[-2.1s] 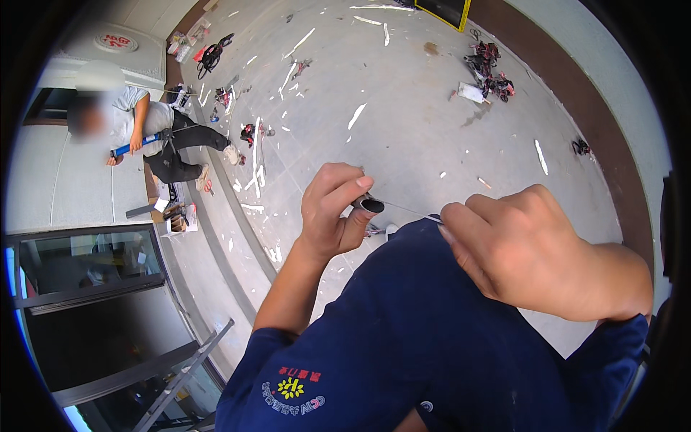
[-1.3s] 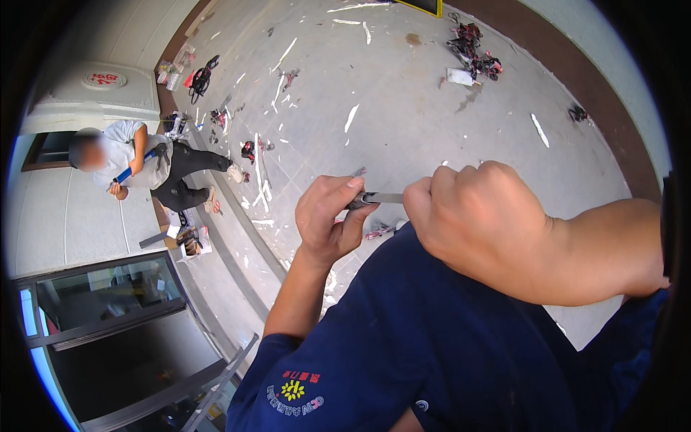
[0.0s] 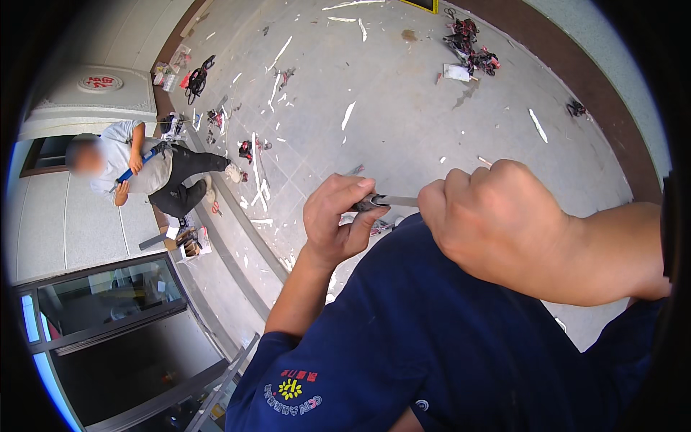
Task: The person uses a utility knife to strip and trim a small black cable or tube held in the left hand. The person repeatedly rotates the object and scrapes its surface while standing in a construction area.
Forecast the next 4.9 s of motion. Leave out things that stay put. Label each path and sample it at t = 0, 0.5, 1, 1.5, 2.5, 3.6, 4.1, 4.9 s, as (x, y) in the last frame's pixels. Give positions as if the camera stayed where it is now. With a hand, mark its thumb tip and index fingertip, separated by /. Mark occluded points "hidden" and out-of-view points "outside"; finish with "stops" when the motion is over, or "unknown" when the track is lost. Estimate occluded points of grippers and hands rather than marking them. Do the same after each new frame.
red and black caulking nozzle with metal tip: (365, 203) (375, 180) (382, 163) (393, 170) (351, 273) (348, 233) (380, 208) (391, 193)
red and black utility knife: (416, 202) (452, 174) (490, 124) (478, 136) (429, 282) (447, 238) (438, 208) (433, 178)
left hand: (390, 203)/(372, 179) (402, 180)/(379, 152) (405, 169)/(385, 140) (406, 174)/(399, 144) (363, 262)/(357, 266) (331, 238)/(364, 187) (376, 209)/(398, 172) (409, 204)/(415, 168)
right hand: (463, 219)/(471, 217) (486, 186)/(495, 183) (506, 145)/(519, 141) (457, 159)/(456, 153) (411, 287)/(409, 284) (432, 247)/(444, 253) (432, 219)/(441, 210) (426, 195)/(427, 171)

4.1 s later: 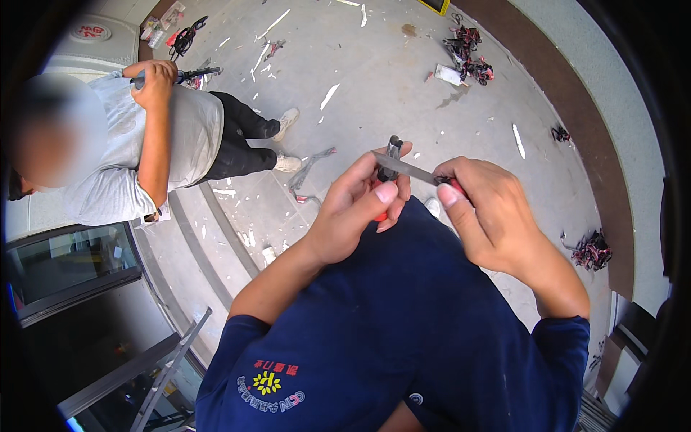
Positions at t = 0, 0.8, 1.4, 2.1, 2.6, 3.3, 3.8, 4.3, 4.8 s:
red and black caulking nozzle with metal tip: (387, 176) (397, 164) (402, 158) (408, 156) (405, 159) (400, 164) (390, 160) (380, 151) (387, 147)
red and black utility knife: (446, 184) (442, 157) (441, 147) (439, 153) (445, 146) (437, 160) (431, 152) (429, 141) (432, 137)
left hand: (388, 175)/(407, 146) (416, 176)/(420, 146) (414, 170)/(421, 142) (418, 164)/(427, 162) (416, 169)/(429, 149) (415, 173)/(415, 138) (405, 163)/(395, 124) (392, 162)/(382, 124) (397, 155)/(390, 119)
right hand: (440, 192)/(447, 186) (433, 171)/(438, 149) (430, 159)/(438, 139) (434, 159)/(435, 135) (434, 164)/(436, 142) (433, 165)/(439, 147) (424, 162)/(433, 142) (420, 151)/(424, 133) (423, 145)/(431, 125)

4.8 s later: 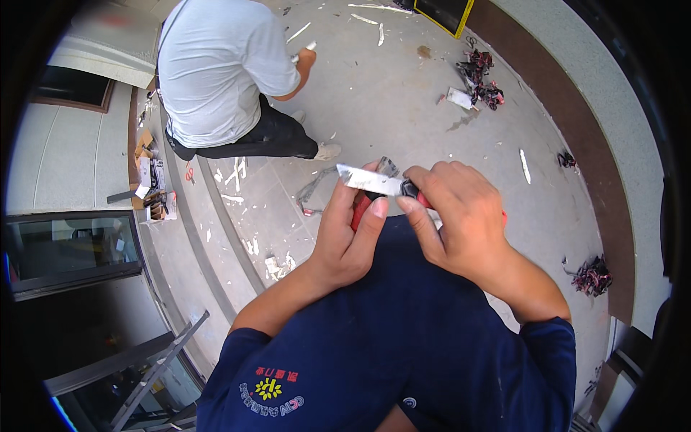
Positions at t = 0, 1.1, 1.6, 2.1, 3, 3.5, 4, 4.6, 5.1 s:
red and black caulking nozzle with metal tip: (371, 197) (376, 186) (374, 187) (371, 190) (362, 200) (363, 198) (362, 200) (357, 198) (352, 199)
red and black utility knife: (415, 192) (421, 179) (416, 181) (416, 181) (403, 194) (406, 191) (403, 198) (397, 193) (390, 195)
left hand: (380, 207)/(378, 167) (388, 201)/(379, 164) (384, 198)/(378, 164) (380, 202)/(374, 175) (371, 210)/(366, 183) (371, 210)/(363, 183) (377, 206)/(366, 181) (370, 205)/(358, 180) (361, 200)/(356, 179)
right hand: (405, 200)/(415, 180) (408, 192)/(416, 171) (409, 190)/(419, 168) (402, 198)/(411, 177) (397, 199)/(402, 178) (395, 198)/(401, 178) (395, 202)/(404, 179) (388, 203)/(397, 180) (383, 200)/(391, 179)

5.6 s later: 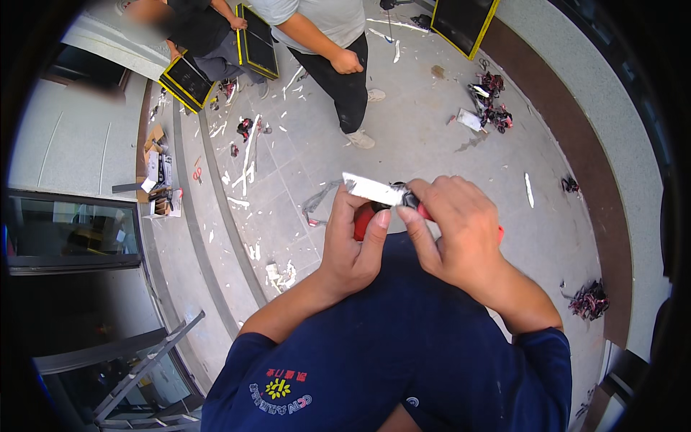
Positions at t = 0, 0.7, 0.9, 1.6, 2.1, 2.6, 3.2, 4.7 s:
red and black caulking nozzle with metal tip: (377, 207) (378, 205) (379, 202) (382, 193) (383, 192) (381, 191) (388, 196) (395, 207)
red and black utility knife: (416, 203) (416, 199) (417, 197) (421, 188) (422, 186) (419, 188) (467, 174) (473, 204)
left hand: (384, 213)/(380, 192) (384, 216)/(377, 195) (385, 210)/(381, 192) (393, 204)/(380, 176) (392, 205)/(378, 175) (395, 200)/(382, 167) (407, 210)/(395, 175) (416, 215)/(404, 187)
right hand: (404, 214)/(414, 195) (406, 211)/(414, 189) (406, 209)/(414, 189) (411, 201)/(419, 179) (410, 197)/(417, 176) (414, 194)/(420, 172) (461, 172)/(454, 172) (499, 219)/(504, 209)

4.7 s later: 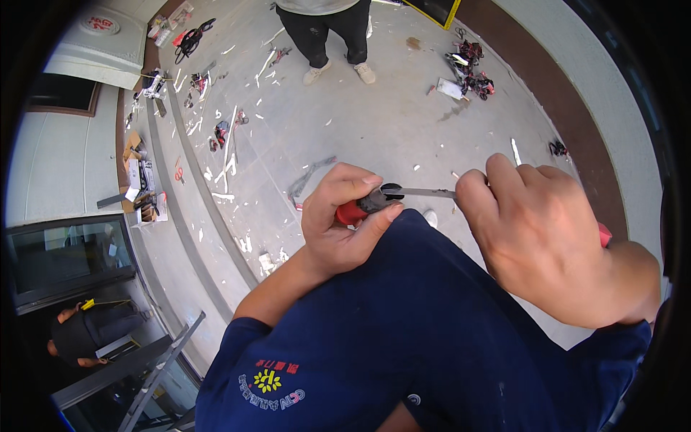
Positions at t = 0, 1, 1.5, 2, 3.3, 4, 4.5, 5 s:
red and black caulking nozzle with metal tip: (367, 204) (359, 212) (371, 210) (418, 213) (399, 211) (358, 167) (379, 174) (374, 183)
red and black utility knife: (458, 195) (492, 214) (481, 219) (476, 215) (447, 229) (506, 98) (486, 216) (442, 218)
left hand: (394, 208)/(374, 182) (393, 213)/(363, 193) (403, 214)/(390, 197) (424, 209)/(421, 204) (393, 221)/(401, 195) (365, 177)/(363, 162) (387, 184)/(384, 156) (384, 175)/(373, 162)
right hand: (489, 212)/(495, 202) (511, 229)/(509, 211) (505, 233)/(508, 213) (505, 223)/(506, 216) (507, 236)/(512, 232) (526, 110)/(525, 102) (496, 233)/(506, 228) (482, 250)/(485, 225)

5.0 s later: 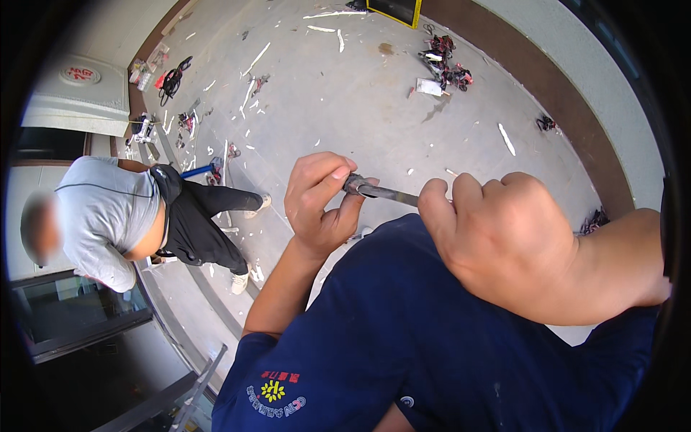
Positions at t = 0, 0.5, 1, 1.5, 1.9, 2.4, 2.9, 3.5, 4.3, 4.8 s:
red and black caulking nozzle with metal tip: (354, 185) (365, 185) (366, 184) (373, 202) (372, 205) (358, 197) (407, 186) (398, 167) (390, 149) (365, 170)
red and black utility knife: (419, 202) (425, 208) (431, 203) (418, 208) (431, 220) (439, 215) (431, 192) (480, 142) (504, 168) (529, 201)
left hand: (365, 177)/(347, 165) (368, 177)/(362, 167) (381, 184)/(363, 166) (378, 199)/(375, 181) (363, 187)/(364, 191) (362, 183)/(359, 176) (396, 171)/(406, 167) (309, 186)/(303, 181) (390, 159)/(397, 133) (372, 178)/(363, 170)
right hand: (465, 224)/(460, 200) (471, 244)/(480, 239) (479, 235)/(488, 236) (470, 235)/(476, 235) (479, 246)/(487, 233) (493, 237)/(490, 217) (475, 204)/(477, 193) (492, 149)/(497, 147) (500, 169)/(498, 177) (527, 201)/(523, 201)

